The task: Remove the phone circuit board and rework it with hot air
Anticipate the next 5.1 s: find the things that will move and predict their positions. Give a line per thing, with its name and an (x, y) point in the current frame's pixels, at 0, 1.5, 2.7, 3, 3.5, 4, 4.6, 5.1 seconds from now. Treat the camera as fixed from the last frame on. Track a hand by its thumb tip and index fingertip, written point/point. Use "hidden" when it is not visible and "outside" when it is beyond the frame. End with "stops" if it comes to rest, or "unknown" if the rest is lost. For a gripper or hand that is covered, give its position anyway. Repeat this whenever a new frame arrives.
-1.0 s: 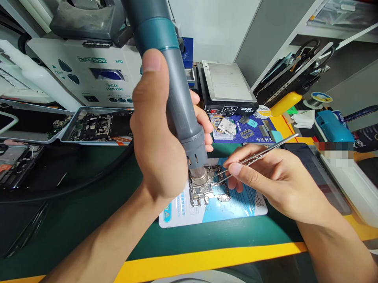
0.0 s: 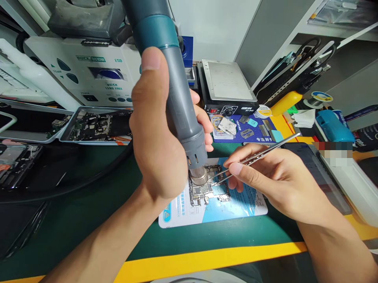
right hand: (228, 168)/(236, 180) (227, 167)/(231, 175) (227, 169)/(250, 197) (227, 167)/(254, 196) (227, 166)/(250, 196) (227, 169)/(254, 197) (227, 169)/(254, 196) (228, 167)/(232, 176)

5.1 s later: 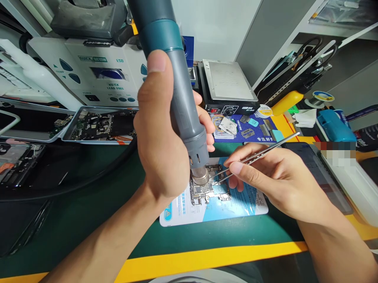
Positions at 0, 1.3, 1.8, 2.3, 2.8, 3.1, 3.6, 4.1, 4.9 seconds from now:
gray and teal hot air gun: (178, 83) (171, 65) (163, 86) (187, 67) (161, 100) hidden hidden hidden hidden
metal tweezers: (253, 158) (266, 150) (262, 150) (264, 148) (260, 161) (262, 155) (270, 158) (275, 162) (261, 166)
right hand: (228, 166)/(232, 175) (241, 154)/(240, 166) (239, 157)/(237, 168) (242, 154)/(242, 163) (244, 158)/(243, 173) (243, 156)/(244, 168) (247, 159)/(245, 174) (248, 164)/(248, 174) (234, 172)/(244, 190)

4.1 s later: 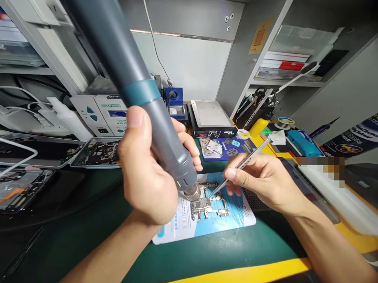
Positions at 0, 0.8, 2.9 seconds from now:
gray and teal hot air gun: (151, 112) (150, 122) hidden
metal tweezers: (241, 167) (234, 173) (245, 177)
left hand: (134, 104)/(189, 130) (110, 76)/(177, 138) unknown
right hand: (222, 171)/(226, 181) (215, 180)/(226, 197) (228, 178)/(227, 187)

